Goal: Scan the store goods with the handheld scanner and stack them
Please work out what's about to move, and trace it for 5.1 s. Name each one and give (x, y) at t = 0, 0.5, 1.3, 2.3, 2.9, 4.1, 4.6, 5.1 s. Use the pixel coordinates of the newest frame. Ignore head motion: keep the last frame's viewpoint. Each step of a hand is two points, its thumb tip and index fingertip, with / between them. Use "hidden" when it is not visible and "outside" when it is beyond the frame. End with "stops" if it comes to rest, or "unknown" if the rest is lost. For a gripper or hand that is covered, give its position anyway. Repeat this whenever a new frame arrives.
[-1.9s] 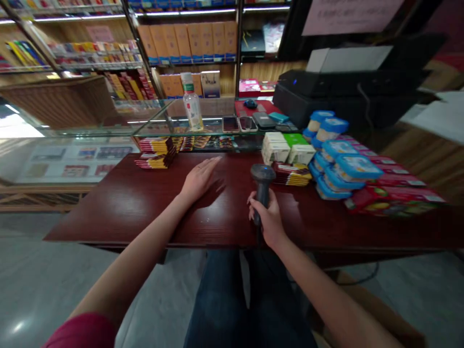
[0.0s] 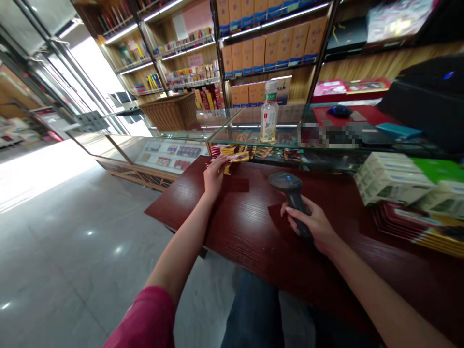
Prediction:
black handheld barcode scanner: (292, 194) (290, 197) (318, 196) (388, 246) (291, 196) (295, 198) (333, 208) outside
red and yellow chocolate bar: (235, 158) (222, 161) (220, 165) (220, 163) (220, 163) hidden hidden hidden
red and yellow chocolate bar: (424, 221) (424, 221) (424, 221) (317, 186) (273, 167) (220, 163) stops
left hand: (226, 165)/(231, 161) (213, 171)/(220, 160) (224, 173)/(231, 161) (293, 189)/(298, 182) (266, 176)/(265, 169) (208, 173)/(217, 159) (244, 186)/(256, 172) (398, 246)/(438, 238)
right hand: (284, 207)/(286, 204) (281, 206)/(283, 209) (304, 206)/(308, 200) (375, 260)/(370, 248) (283, 210)/(287, 201) (288, 206)/(289, 206) (323, 218)/(326, 214) outside

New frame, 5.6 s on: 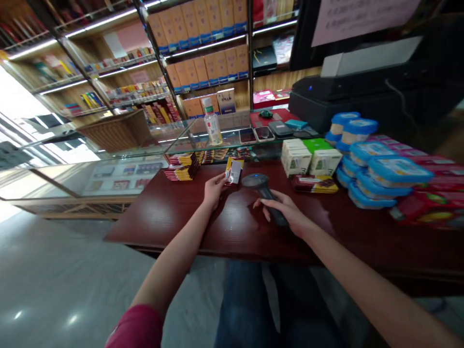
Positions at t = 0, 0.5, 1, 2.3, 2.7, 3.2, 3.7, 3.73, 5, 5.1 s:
black handheld barcode scanner: (263, 191) (239, 182) (242, 183) (247, 181) (301, 193) (342, 207) (246, 184) (245, 185) (222, 187) (224, 186)
red and yellow chocolate bar: (233, 171) (221, 169) (206, 161) (178, 168) (177, 168) (177, 168) (177, 168) (177, 168) hidden hidden
red and yellow chocolate bar: (316, 182) (316, 182) (316, 182) (316, 182) (316, 182) (295, 183) (225, 166) (226, 166) (177, 167) (177, 166)
left hand: (230, 176)/(229, 172) (218, 173)/(216, 170) (199, 172)/(201, 164) (174, 182)/(176, 166) (260, 192)/(270, 178) (273, 191)/(286, 184) (225, 175)/(223, 170) (225, 175)/(223, 170) (167, 179)/(174, 167) (169, 179)/(175, 166)
right hand: (259, 199)/(258, 197) (235, 191)/(236, 188) (236, 188)/(238, 186) (239, 186)/(243, 184) (288, 201)/(292, 196) (329, 215)/(324, 203) (242, 192)/(241, 187) (241, 192)/(241, 187) (217, 193)/(220, 191) (219, 191)/(223, 192)

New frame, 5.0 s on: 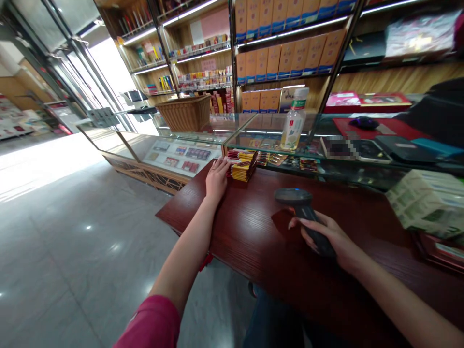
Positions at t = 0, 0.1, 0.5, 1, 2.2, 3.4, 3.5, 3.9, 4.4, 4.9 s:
black handheld barcode scanner: (302, 211) (306, 211) (314, 209) outside (353, 222) (336, 210) (337, 208) (334, 209) (398, 218) outside
red and yellow chocolate bar: (444, 251) (444, 251) (444, 251) (444, 251) (285, 172) (239, 160) (238, 161) (236, 160) stops
left hand: (223, 173)/(233, 162) (225, 173)/(235, 162) (228, 176)/(236, 162) (260, 186)/(272, 168) (287, 183)/(286, 179) (229, 172)/(237, 163) (225, 171)/(232, 163) (222, 174)/(233, 158) (243, 178)/(251, 162) outside
right hand: (297, 218)/(291, 212) (302, 217)/(296, 215) (309, 216)/(300, 211) outside (346, 226)/(342, 228) (329, 215)/(326, 211) (327, 215)/(324, 211) (325, 214)/(322, 210) (376, 224)/(378, 220) outside

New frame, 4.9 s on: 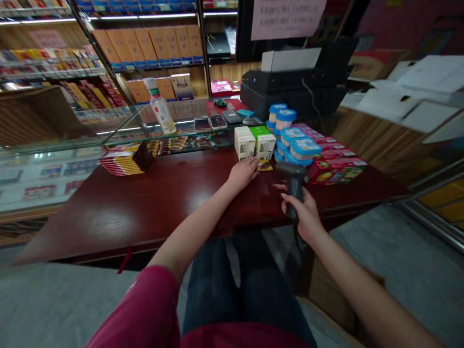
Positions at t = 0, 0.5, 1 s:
black handheld barcode scanner: (294, 183) (241, 171) (191, 166)
red and yellow chocolate bar: (261, 165) (215, 157) (177, 157)
left hand: (257, 174)/(261, 162) (202, 168)/(207, 162) (173, 165)/(172, 159)
right hand: (281, 192)/(286, 187) (232, 183)/(237, 177) (184, 178)/(190, 172)

